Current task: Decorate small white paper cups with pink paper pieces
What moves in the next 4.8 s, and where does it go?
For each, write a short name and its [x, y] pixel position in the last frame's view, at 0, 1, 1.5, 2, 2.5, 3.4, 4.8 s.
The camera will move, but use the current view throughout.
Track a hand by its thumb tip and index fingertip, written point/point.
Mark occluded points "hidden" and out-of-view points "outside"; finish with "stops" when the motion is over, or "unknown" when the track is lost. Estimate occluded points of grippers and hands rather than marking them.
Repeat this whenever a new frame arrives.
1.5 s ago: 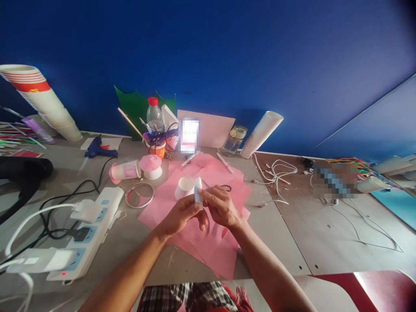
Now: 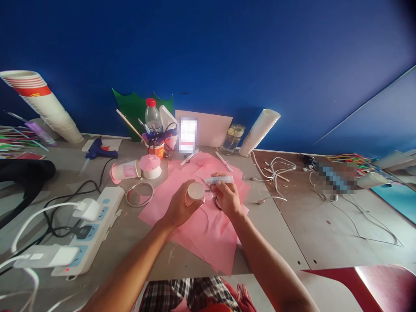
white glue tube: [220, 180] [207, 187] [207, 187] [212, 184] [212, 182] [207, 188] [207, 191]
left hand: [201, 199]/[196, 182] [207, 205]/[206, 193] [207, 205]/[204, 193] [205, 205]/[204, 193] [205, 206]/[204, 191] [206, 205]/[205, 194] [207, 206]/[210, 195]
right hand: [217, 181]/[212, 178] [201, 189]/[201, 190] [202, 189]/[201, 189] [207, 184]/[206, 188] [205, 183]/[203, 185] [200, 189]/[199, 188] [202, 195]/[201, 197]

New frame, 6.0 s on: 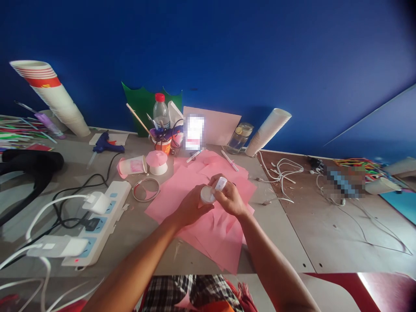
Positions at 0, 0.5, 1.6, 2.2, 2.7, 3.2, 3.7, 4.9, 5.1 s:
white glue tube: [220, 186] [216, 187] [213, 190] [219, 188] [222, 187] [230, 183] [225, 182] [223, 179] [223, 179]
right hand: [214, 190]/[213, 191] [210, 190]/[207, 187] [207, 194]/[208, 198] [214, 193]/[215, 195] [216, 192]/[217, 194] [229, 182]/[225, 187] [220, 185]/[219, 187] [217, 178]/[220, 181] [216, 177]/[221, 181]

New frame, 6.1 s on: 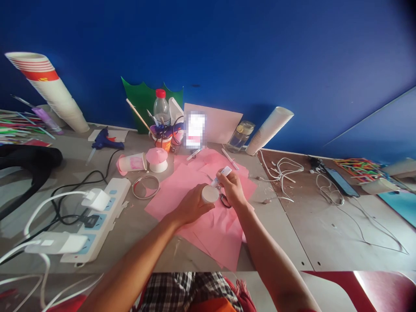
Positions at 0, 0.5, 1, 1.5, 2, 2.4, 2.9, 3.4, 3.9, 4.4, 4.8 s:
white glue tube: [222, 176] [226, 182] [227, 180] [229, 183] [228, 180] [229, 178] [227, 180] [230, 176] [229, 177] [224, 178] [224, 178]
left hand: [213, 204]/[212, 193] [213, 205]/[212, 192] [213, 205]/[212, 193] [213, 204]/[212, 193] [213, 205]/[212, 191] [213, 206]/[212, 191] [213, 206]/[212, 191] [212, 206]/[213, 189] [209, 203]/[206, 182] [213, 206]/[204, 180] [211, 200]/[210, 186]
right hand: [217, 173]/[219, 179] [218, 184]/[223, 189] [219, 182]/[222, 186] [221, 185]/[223, 188] [220, 182]/[222, 180] [223, 179]/[222, 177] [219, 182]/[221, 185] [228, 175]/[225, 177] [227, 176]/[223, 177] [221, 177]/[220, 180] [221, 176]/[220, 181]

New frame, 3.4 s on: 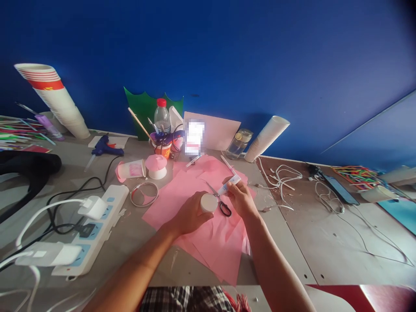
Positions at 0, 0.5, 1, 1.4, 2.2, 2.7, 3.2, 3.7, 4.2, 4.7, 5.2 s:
white glue tube: [229, 184] [228, 185] [223, 185] [223, 186] [225, 185] [238, 181] [225, 185] [226, 184] [227, 184] [226, 186] [224, 184]
left hand: [211, 215]/[212, 197] [208, 212]/[205, 189] [212, 214]/[203, 188] [210, 208]/[209, 194] [211, 208]/[210, 196] [211, 208]/[210, 197] [211, 209]/[210, 201] [211, 209]/[211, 200] [210, 211]/[211, 194] stops

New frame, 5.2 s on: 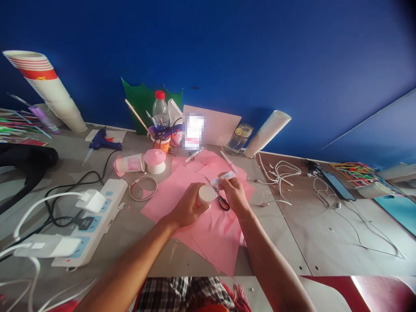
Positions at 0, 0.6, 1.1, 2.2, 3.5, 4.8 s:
right hand: [221, 177]/[219, 178] [223, 176]/[221, 179] [222, 182]/[223, 185] [228, 171]/[224, 176] [221, 174]/[225, 184] [220, 177]/[222, 181]

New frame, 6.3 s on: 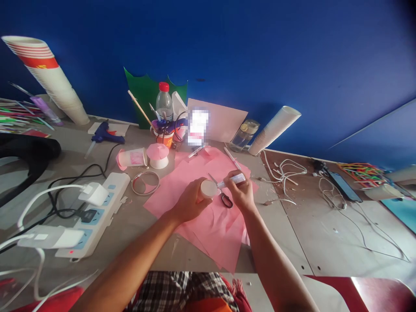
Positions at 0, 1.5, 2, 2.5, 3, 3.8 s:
white glue tube: [233, 180] [231, 180] [232, 181] [232, 184] [232, 186] [245, 182]
right hand: [225, 178]/[228, 181] [223, 178]/[226, 182] [223, 180]/[226, 184] [222, 183]/[226, 186] [222, 187]/[227, 189] [238, 181]/[238, 181]

